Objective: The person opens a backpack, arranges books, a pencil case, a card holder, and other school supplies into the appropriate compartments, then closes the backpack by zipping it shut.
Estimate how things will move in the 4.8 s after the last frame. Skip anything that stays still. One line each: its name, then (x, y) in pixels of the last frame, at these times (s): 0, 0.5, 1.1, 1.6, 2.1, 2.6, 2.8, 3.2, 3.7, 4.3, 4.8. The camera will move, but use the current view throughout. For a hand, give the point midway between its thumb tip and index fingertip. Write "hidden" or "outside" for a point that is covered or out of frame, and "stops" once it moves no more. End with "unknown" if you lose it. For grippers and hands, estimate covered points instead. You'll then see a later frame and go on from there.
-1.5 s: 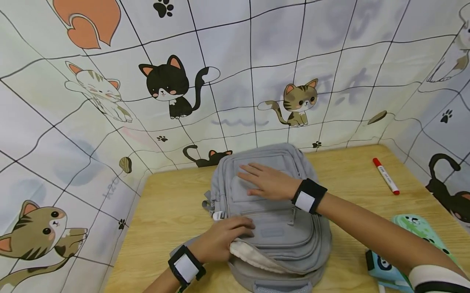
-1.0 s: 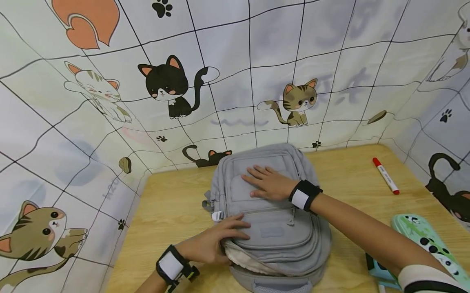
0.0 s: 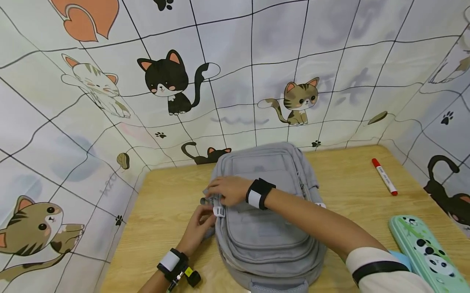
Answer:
left hand: (218, 211) (218, 215) (220, 211) (219, 213) (218, 223) (219, 232) (219, 236) (221, 245) (225, 252) (230, 262) (237, 271)

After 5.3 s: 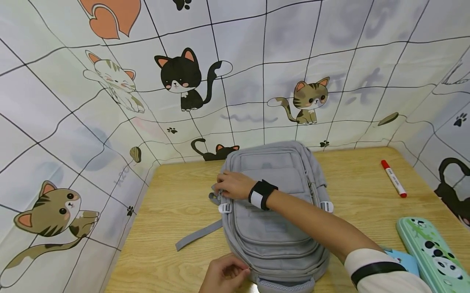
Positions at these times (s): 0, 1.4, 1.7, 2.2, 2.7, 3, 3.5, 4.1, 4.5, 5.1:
gray backpack: (273, 216) (275, 215) (274, 214) (274, 214) (263, 219) (262, 219) (261, 221) (260, 211) (260, 207) (260, 207)
left hand: (251, 272) (240, 220) (237, 166) (240, 174) (219, 197) (221, 184) (249, 167) (229, 173) (217, 187) (267, 175)
right hand: (222, 194) (238, 183) (285, 167) (289, 170) unknown

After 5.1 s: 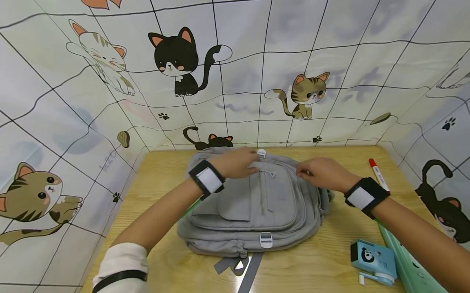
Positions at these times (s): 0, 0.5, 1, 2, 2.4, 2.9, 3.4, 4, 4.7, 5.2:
gray backpack: (253, 200) (252, 186) (251, 189) (253, 209) (254, 211) (255, 211) (258, 212) (259, 211) (257, 209) (256, 204)
left hand: (261, 169) (329, 214) (322, 207) (319, 182) (315, 174) (310, 170) (318, 165) (313, 159) (301, 155) (296, 161)
right hand: (299, 178) (313, 234) (313, 237) (315, 239) (316, 241) (313, 234) (317, 192) (319, 192) (320, 195) (306, 168)

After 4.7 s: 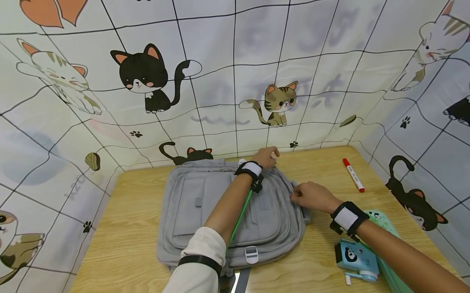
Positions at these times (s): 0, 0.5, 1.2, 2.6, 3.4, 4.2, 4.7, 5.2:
gray backpack: (241, 220) (239, 214) (237, 213) stops
left hand: (280, 160) (275, 166) (267, 164) (243, 160) (233, 161) (227, 159) (227, 158) (208, 167)
right hand: (300, 199) (285, 173) (281, 174) (281, 174) (281, 174) (281, 174) (280, 172) (230, 166)

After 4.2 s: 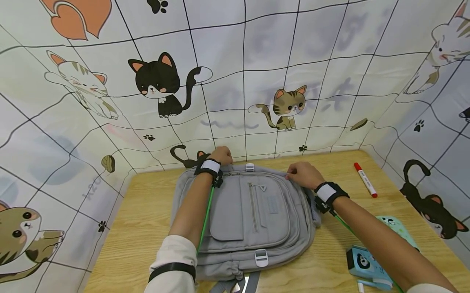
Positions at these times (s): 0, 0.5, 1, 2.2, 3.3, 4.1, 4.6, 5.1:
left hand: (236, 162) (235, 161) (217, 170) (212, 179) unknown
right hand: (290, 177) (289, 175) (239, 169) (230, 169) (250, 169) (268, 171) (279, 174) (287, 177)

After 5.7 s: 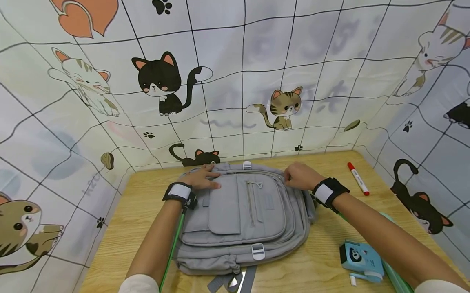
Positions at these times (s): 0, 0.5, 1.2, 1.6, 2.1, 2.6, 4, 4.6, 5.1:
gray backpack: (243, 214) (243, 214) (243, 214) (244, 218) (245, 224) (244, 228) (235, 199) (238, 203) (239, 206)
left hand: (222, 179) (222, 179) (274, 177) (288, 183) (285, 185) (285, 189) (292, 208) (293, 220) (294, 228)
right hand: (289, 183) (292, 187) (292, 178) (295, 176) (285, 173) (283, 173) (275, 173) stops

